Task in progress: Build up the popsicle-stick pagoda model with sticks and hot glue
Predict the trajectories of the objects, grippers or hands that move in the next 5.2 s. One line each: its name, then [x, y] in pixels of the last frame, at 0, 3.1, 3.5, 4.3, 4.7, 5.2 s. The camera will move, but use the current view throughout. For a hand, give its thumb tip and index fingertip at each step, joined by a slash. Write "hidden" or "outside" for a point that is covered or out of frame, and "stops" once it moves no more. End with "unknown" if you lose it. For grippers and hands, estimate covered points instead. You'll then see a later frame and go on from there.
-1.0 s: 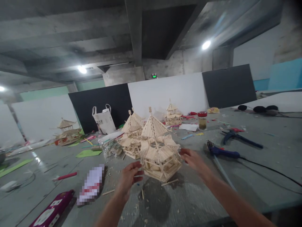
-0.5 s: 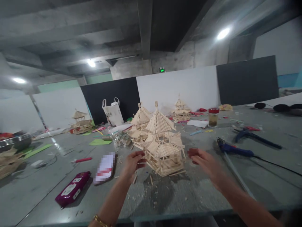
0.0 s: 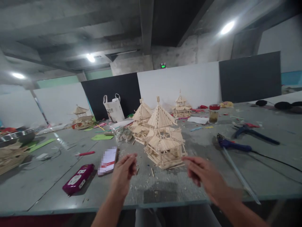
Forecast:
left hand: [137, 154]/[137, 156] [144, 137]/[144, 139] [144, 137]/[144, 139] unknown

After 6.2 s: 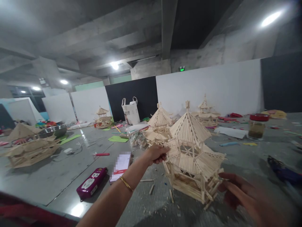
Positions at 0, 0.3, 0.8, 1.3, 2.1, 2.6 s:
left hand: [169, 148]/[168, 156] [168, 149]/[167, 156] [142, 185]/[139, 186] [168, 169]/[167, 159] [117, 147]/[110, 160] [164, 144]/[165, 147]
right hand: [223, 180]/[220, 177] [224, 180]/[220, 177] [223, 181]/[223, 178] [223, 182]/[223, 179] [223, 183]/[222, 180] [225, 185]/[223, 183]

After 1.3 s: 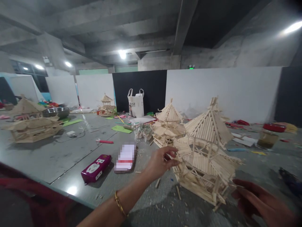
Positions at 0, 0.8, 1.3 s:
left hand: [179, 164]/[178, 154] [128, 134]/[121, 147] [174, 139]/[174, 142]
right hand: [236, 185]/[233, 182] [243, 187]/[236, 183] [239, 188]/[233, 186]

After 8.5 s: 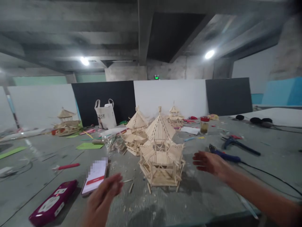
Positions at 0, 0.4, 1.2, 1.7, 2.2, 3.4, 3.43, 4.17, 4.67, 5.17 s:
two-tier wooden stick pagoda model: [161, 153] [161, 154] [165, 152] [172, 150] [171, 151] [167, 155] [167, 155] [167, 153] [164, 154] [163, 152]
left hand: [128, 180]/[126, 173] [141, 158]/[141, 159] [153, 157]/[151, 158] [157, 157]/[155, 156] [155, 156]/[155, 153] [146, 153]/[143, 152] [147, 155]/[143, 154] [155, 161]/[149, 159] [146, 164]/[137, 162] unknown
right hand: [197, 153]/[195, 156] [186, 144]/[182, 147] [183, 140]/[180, 144] [188, 141]/[185, 144] [191, 145]/[189, 145] [196, 155]/[186, 156] [195, 156]/[186, 157] [193, 154]/[184, 157] [194, 155]/[188, 156] [186, 150]/[184, 150]

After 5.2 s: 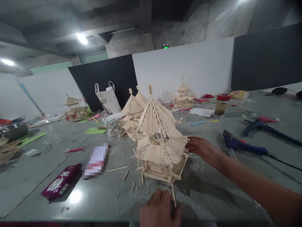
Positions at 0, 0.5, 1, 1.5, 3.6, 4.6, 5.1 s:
two-tier wooden stick pagoda model: [159, 142] [160, 144] [159, 143] [166, 139] [168, 137] [170, 135] [167, 136]
right hand: [187, 141]/[185, 140] [184, 133]/[181, 135] [186, 130]/[180, 134] [194, 135]/[190, 139] [210, 133]/[203, 136] [199, 116]/[191, 124] [203, 130]/[197, 134]

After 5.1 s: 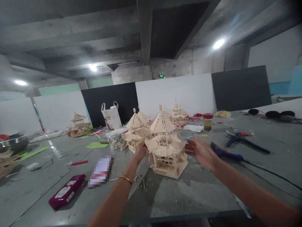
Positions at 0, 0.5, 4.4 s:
right hand: [191, 138]/[187, 142] [189, 144]/[184, 147] [202, 135]/[203, 140]

